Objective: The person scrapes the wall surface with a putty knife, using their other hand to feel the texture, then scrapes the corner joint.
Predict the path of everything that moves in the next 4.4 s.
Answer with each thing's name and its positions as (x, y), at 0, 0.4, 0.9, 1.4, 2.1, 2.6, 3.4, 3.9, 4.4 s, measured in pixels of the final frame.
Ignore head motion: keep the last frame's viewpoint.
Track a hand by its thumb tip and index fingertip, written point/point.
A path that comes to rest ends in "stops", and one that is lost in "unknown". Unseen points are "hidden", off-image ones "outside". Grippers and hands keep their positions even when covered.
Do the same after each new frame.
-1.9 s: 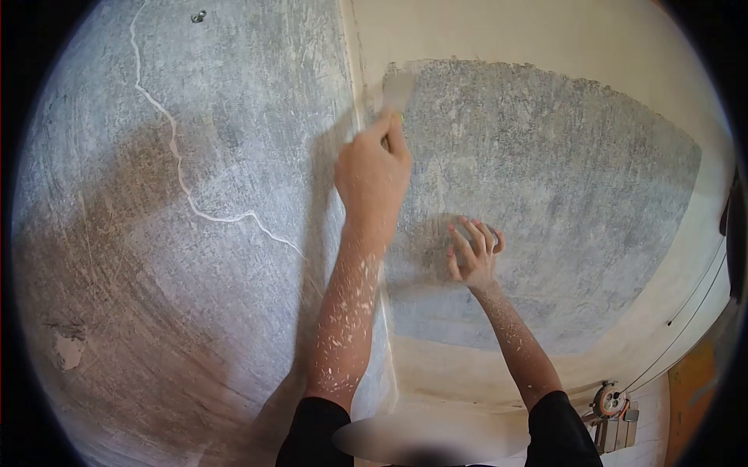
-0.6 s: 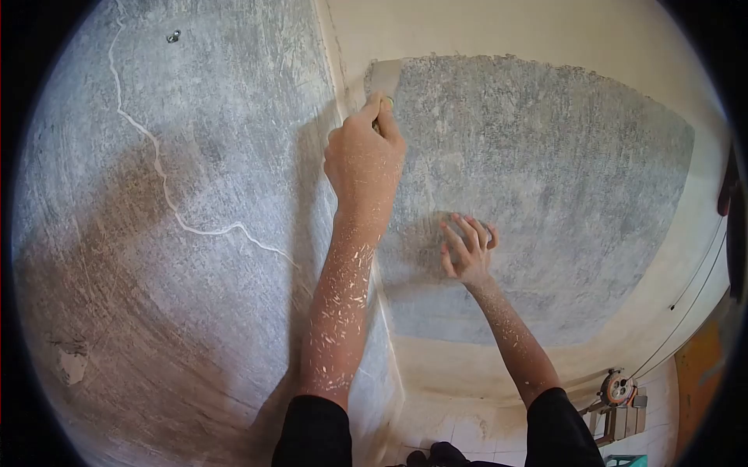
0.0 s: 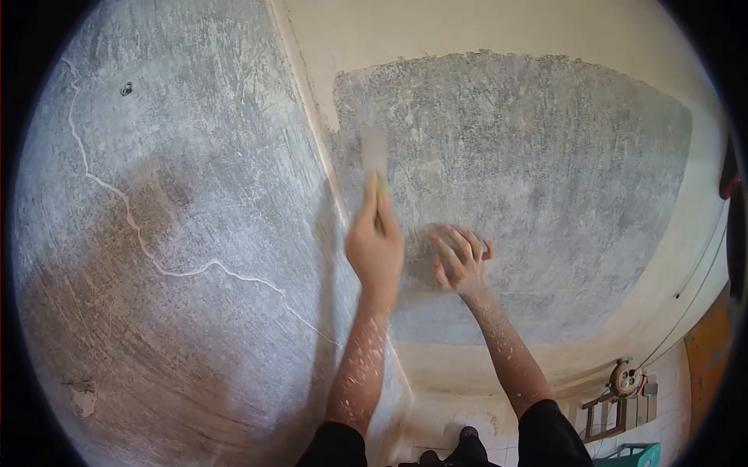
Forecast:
putty knife with yellow-green handle: (378, 177) (380, 276) (351, 185) (340, 172) (333, 159) (333, 159) (340, 169) (324, 133) (341, 147)
left hand: (386, 198)/(373, 177) (389, 289)/(373, 272) (356, 194)/(340, 187) (342, 179)/(329, 174) (338, 167)/(324, 163) (338, 170)/(325, 164) (343, 178)/(330, 168) (332, 144)/(320, 141) (348, 156)/(335, 152)
right hand: (439, 257)/(436, 236) (477, 277)/(497, 251) (470, 288)/(491, 257) stops

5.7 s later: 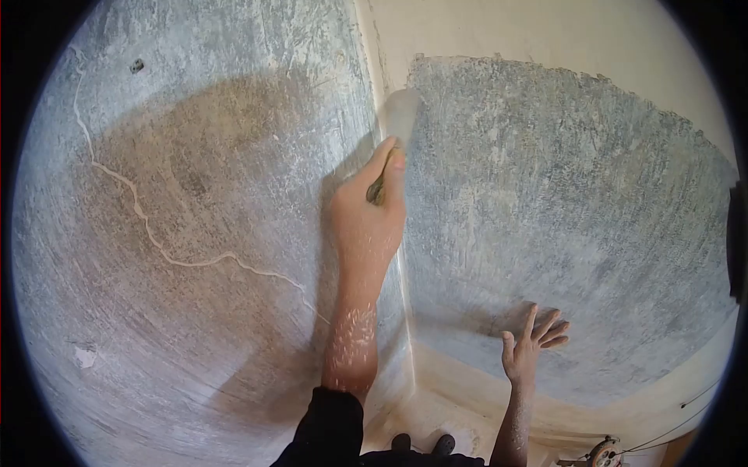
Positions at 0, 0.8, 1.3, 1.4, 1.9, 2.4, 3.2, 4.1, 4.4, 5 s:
putty knife with yellow-green handle: (396, 142) (393, 134) (394, 153) (382, 109) (389, 140) (383, 149) (388, 133) (426, 322) (409, 262) (402, 253)
left hand: (399, 163)/(388, 149) (398, 154)/(387, 143) (396, 155)/(385, 140) (390, 125)/(380, 116) (390, 158)/(381, 144) (387, 163)/(376, 148) (390, 139)/(383, 121) (426, 328)/(421, 313) (412, 275)/(404, 255) (408, 271)/(394, 244)

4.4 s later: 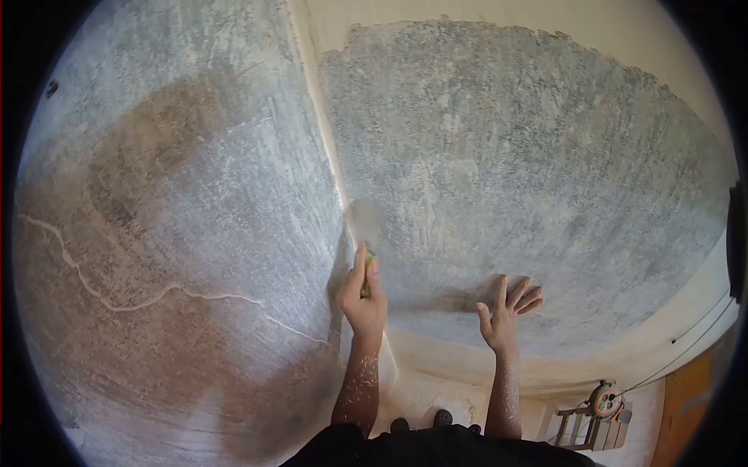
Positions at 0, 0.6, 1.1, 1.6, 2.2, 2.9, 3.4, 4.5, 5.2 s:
putty knife with yellow-green handle: (368, 251) (359, 243) (335, 135) (330, 106) (339, 124) (330, 102) (321, 111) (313, 106) (314, 123)
left hand: (373, 264)/(361, 244) (370, 262)/(349, 235) (346, 157)/(329, 137) (338, 125)/(322, 111) (349, 146)/(333, 133) (341, 118)/(325, 109) (328, 130)/(317, 117) (317, 120)/(306, 111) (319, 139)/(305, 128)

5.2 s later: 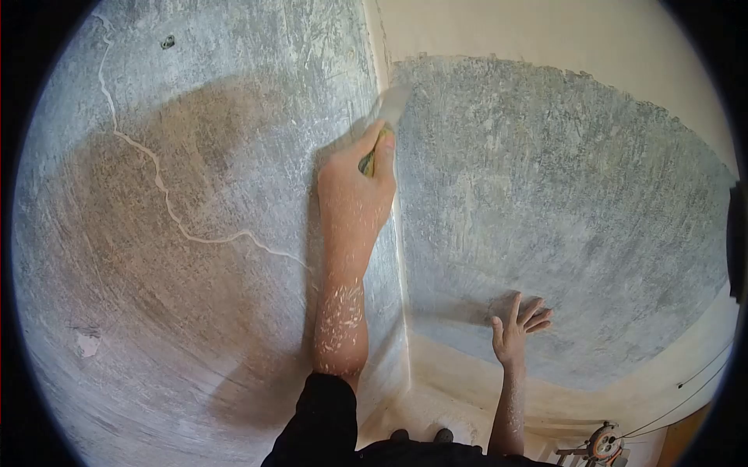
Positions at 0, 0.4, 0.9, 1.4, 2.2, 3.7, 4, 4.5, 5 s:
putty knife with yellow-green handle: (385, 127) (382, 96) (381, 92) (413, 255) (397, 148) (385, 135) (385, 123) (384, 125) (389, 119)
left hand: (388, 140)/(376, 131) (387, 110)/(379, 104) (389, 105)/(379, 96) (413, 272)/(398, 249) (377, 331)/(380, 317) (367, 356)/(377, 345) stops
right hand: (493, 319)/(519, 295) (492, 318)/(518, 295) (492, 317)/(519, 295) (449, 301)/(442, 284) (415, 149)/(389, 173) (398, 126)/(373, 152) (397, 114)/(373, 140) (400, 121)/(374, 147) (408, 116)/(376, 137)

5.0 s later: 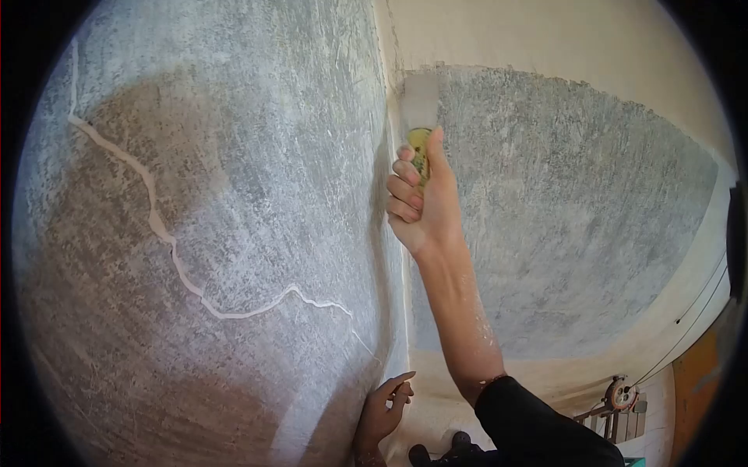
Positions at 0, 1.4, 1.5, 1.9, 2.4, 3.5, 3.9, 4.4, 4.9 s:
putty knife with yellow-green handle: (421, 131) (414, 128) (406, 113) (412, 134) (408, 144) (413, 173) (406, 157) (406, 139) (407, 145)
right hand: (440, 127)/(408, 151) (431, 127)/(403, 156) (425, 112)/(395, 142) (426, 127)/(402, 158) (426, 140)/(398, 170) (426, 169)/(400, 200) (417, 153)/(393, 186) (421, 134)/(396, 167) (420, 140)/(396, 173)

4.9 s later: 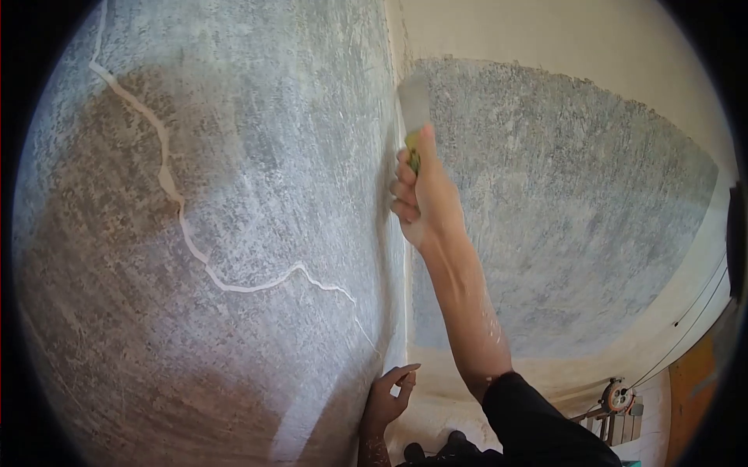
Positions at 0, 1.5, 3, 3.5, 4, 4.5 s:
putty knife with yellow-green handle: (415, 133) (423, 242) (424, 344) (426, 346) (429, 347) (435, 351)
left hand: (413, 377)/(417, 367) (412, 376)/(417, 365) (432, 347)/(425, 341) (431, 349)/(427, 345) stops
right hand: (428, 129)/(404, 160) (435, 245)/(417, 272) (539, 320)/(536, 314) (530, 317)/(528, 310) stops

